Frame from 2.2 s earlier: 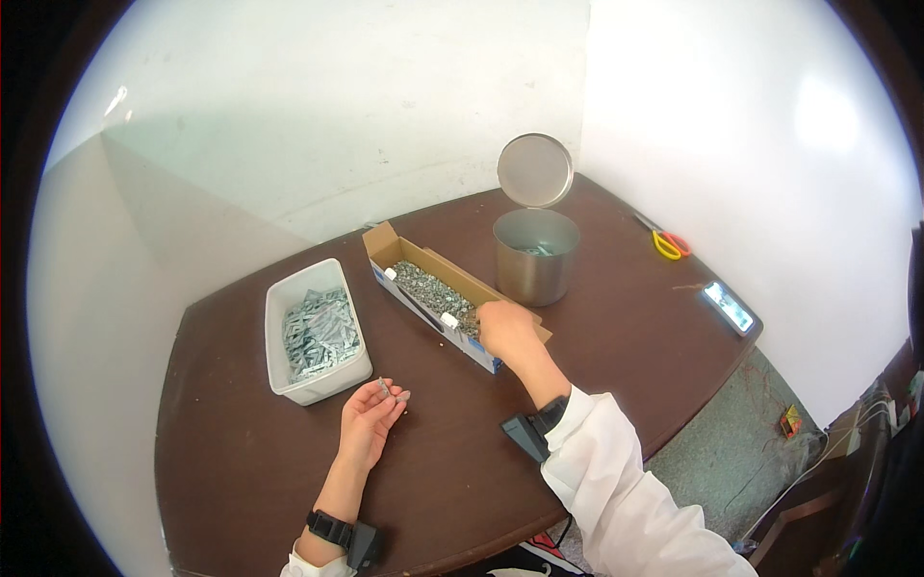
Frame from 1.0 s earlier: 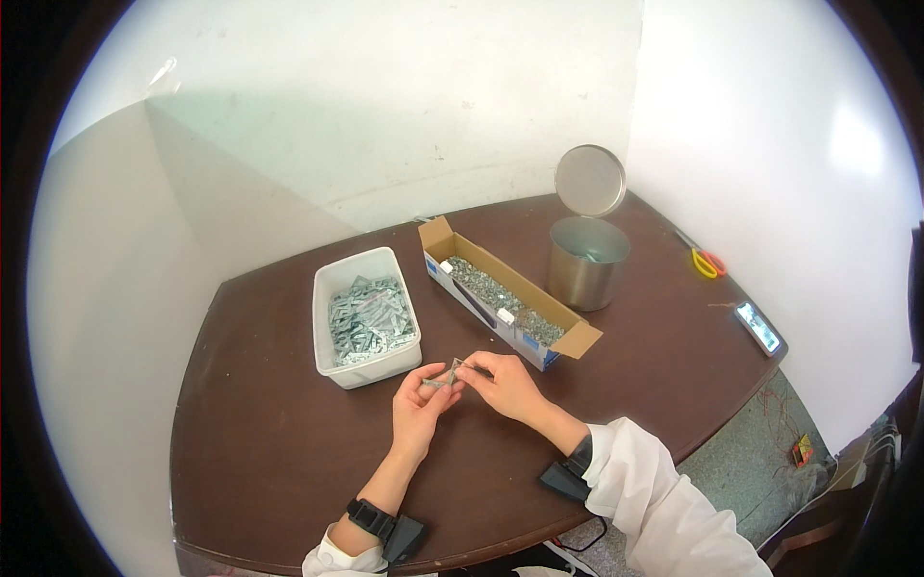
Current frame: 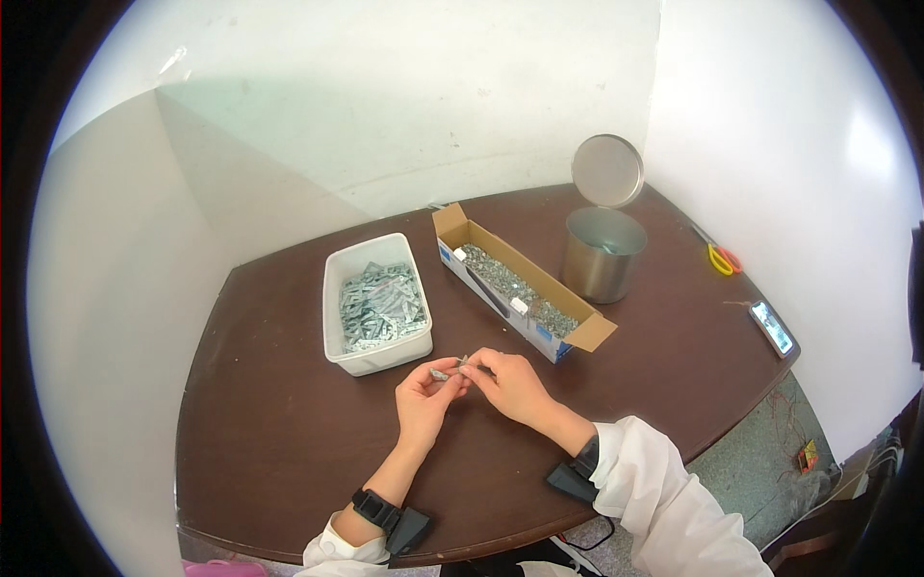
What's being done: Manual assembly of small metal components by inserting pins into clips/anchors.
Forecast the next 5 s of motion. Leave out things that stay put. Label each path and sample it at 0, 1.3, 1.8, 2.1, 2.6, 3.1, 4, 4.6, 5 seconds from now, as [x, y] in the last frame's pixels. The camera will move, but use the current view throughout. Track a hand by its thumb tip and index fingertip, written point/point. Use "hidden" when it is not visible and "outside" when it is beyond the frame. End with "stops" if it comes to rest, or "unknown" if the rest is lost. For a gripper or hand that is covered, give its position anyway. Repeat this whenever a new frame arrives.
small metal angle bracket: [452, 372] [431, 360] [437, 364] [433, 363] [435, 365] [441, 369] stops
left hand: [458, 377]/[457, 361] [433, 364]/[426, 351] [439, 368]/[429, 352] [440, 369]/[427, 353] [440, 370]/[429, 355] [446, 374]/[437, 358] stops

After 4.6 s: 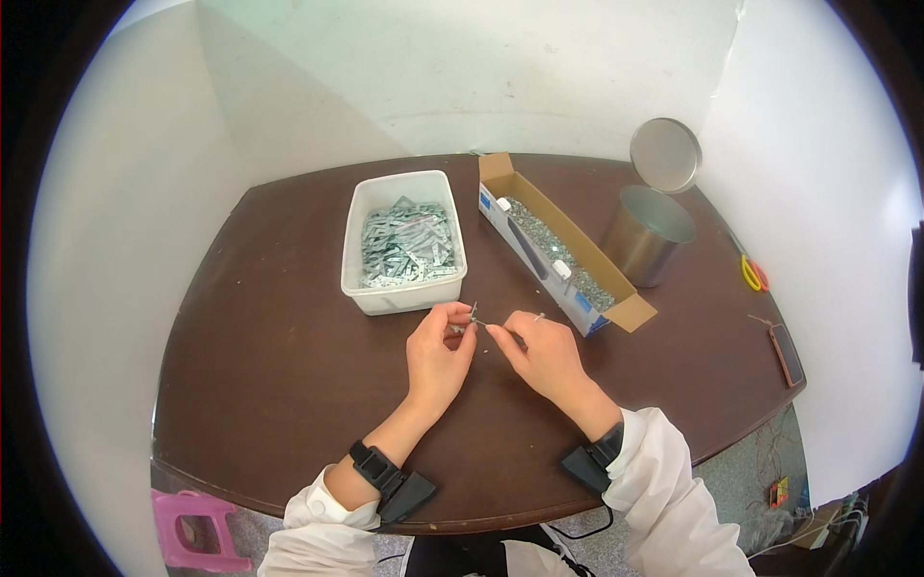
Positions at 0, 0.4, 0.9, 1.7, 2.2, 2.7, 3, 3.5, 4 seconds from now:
smartphone in pink case: [785, 355] [785, 355] [785, 355] [785, 355] [785, 355] [785, 355] [792, 358] [779, 343] [768, 347]
small black screwdriver: [500, 330] [503, 331] [502, 330] [504, 324] [504, 331] [498, 340] [497, 344] [500, 350] [508, 346]
small metal angle bracket: [468, 319] [472, 319] [472, 318] [479, 317] [474, 318] [469, 325] [471, 328] [475, 332] [483, 330]
left hand: [471, 326]/[466, 308] [476, 326]/[469, 308] [473, 326]/[468, 308] [484, 333]/[489, 316] [479, 328]/[484, 314] [474, 335]/[477, 321] [474, 339]/[477, 326] [479, 340]/[483, 328] [485, 338]/[490, 324]
right hand: [495, 336]/[511, 331] [494, 331]/[514, 329] [496, 331]/[509, 332] [505, 325]/[510, 324] [738, 274]/[754, 262] [766, 334]/[790, 321] [772, 359]/[791, 339] [761, 332]/[768, 321] [735, 297]/[740, 297]

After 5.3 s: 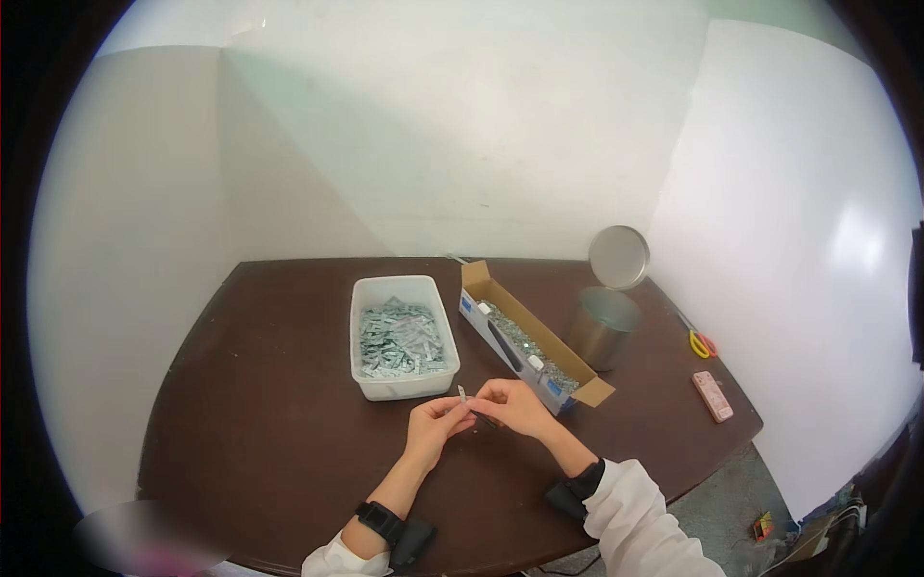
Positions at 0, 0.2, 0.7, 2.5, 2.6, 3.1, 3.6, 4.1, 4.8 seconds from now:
small black screwdriver: [485, 414] [482, 417] [475, 406] [497, 396] stops
small metal angle bracket: [462, 395] [463, 394] [438, 395] [469, 413] [469, 414] [470, 415] [470, 408] [470, 409] [468, 400]

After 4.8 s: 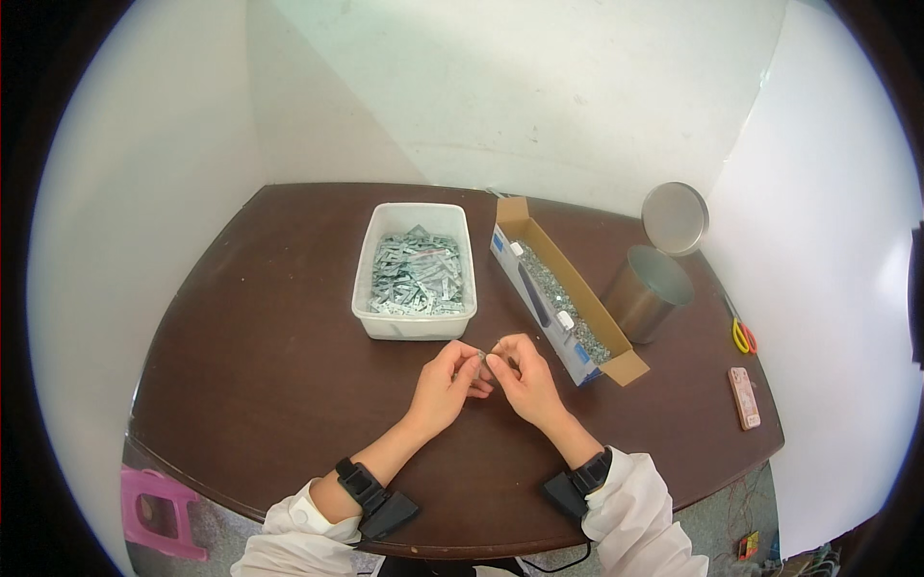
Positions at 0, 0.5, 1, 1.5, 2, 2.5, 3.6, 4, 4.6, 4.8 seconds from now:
small black screwdriver: [507, 359] [497, 361] [493, 359] [497, 360] [494, 361] [509, 352] hidden hidden [542, 289] hidden
small metal angle bracket: [481, 358] [467, 356] [460, 350] [465, 352] [465, 352] [477, 372] hidden hidden hidden hidden
small metal angle bracket: hidden hidden hidden hidden hidden hidden hidden hidden [425, 255] [467, 337]
left hand: [475, 358]/[480, 361] [462, 349]/[468, 350] [463, 352]/[463, 351] [468, 358]/[466, 351] [466, 360]/[465, 349] [484, 378]/[484, 370] [484, 394]/[487, 392] [421, 293]/[418, 273] [435, 271]/[430, 244] [474, 347]/[473, 323]
right hand: [492, 360]/[498, 354] [492, 364]/[495, 357] [491, 365]/[500, 358] [491, 361]/[505, 356] [494, 358]/[503, 361] [493, 354]/[496, 360] [576, 326]/[583, 326] [563, 341]/[565, 339] [540, 307]/[549, 309] [497, 337]/[499, 340]

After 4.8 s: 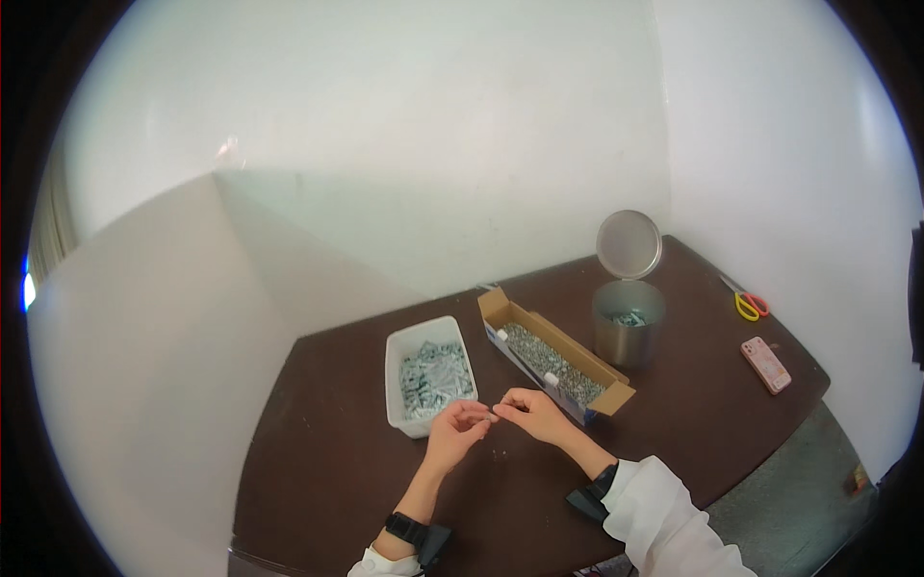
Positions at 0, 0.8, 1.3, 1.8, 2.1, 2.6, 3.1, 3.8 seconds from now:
small black screwdriver: hidden hidden hidden [516, 414] [512, 416] [507, 430] stops
small metal angle bracket: [478, 417] [488, 440] [486, 436] [483, 434] [478, 429] stops
left hand: [485, 423]/[480, 405] [504, 434]/[493, 418] [504, 434]/[493, 417] [498, 430]/[492, 418] [486, 425]/[479, 415] stops
right hand: [498, 411]/[503, 411] [501, 427]/[509, 433] [502, 426]/[512, 433] [502, 424]/[516, 430] [509, 424]/[503, 424] [506, 439]/[507, 415] [504, 431]/[506, 414] [506, 418]/[505, 410]

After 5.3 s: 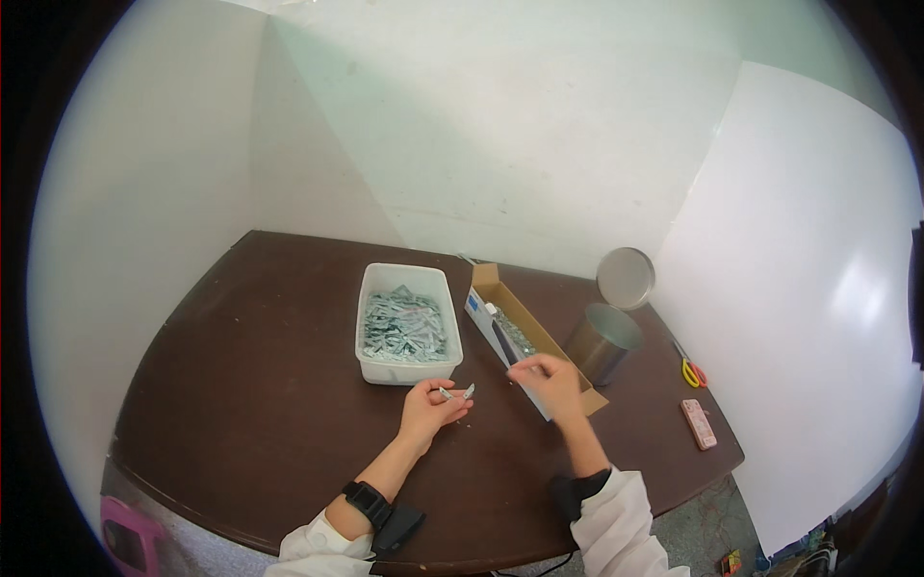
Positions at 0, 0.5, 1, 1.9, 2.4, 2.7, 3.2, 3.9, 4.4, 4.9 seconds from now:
small black screwdriver: [530, 368] [503, 398] [498, 399] [498, 400] [493, 396] [477, 406] [484, 398] stops
left hand: [459, 398]/[453, 385] [464, 401]/[455, 394] [464, 402]/[453, 390] [465, 402]/[455, 389] [458, 397]/[446, 383] [448, 392]/[435, 380] stops
right hand: [517, 374]/[521, 372] [475, 400]/[477, 398] [472, 402]/[473, 402] [474, 400]/[473, 401] [477, 397]/[483, 394] [473, 408]/[483, 403] [479, 400]/[481, 395] [476, 402]/[489, 402] [474, 401]/[487, 403] [482, 396]/[489, 411]

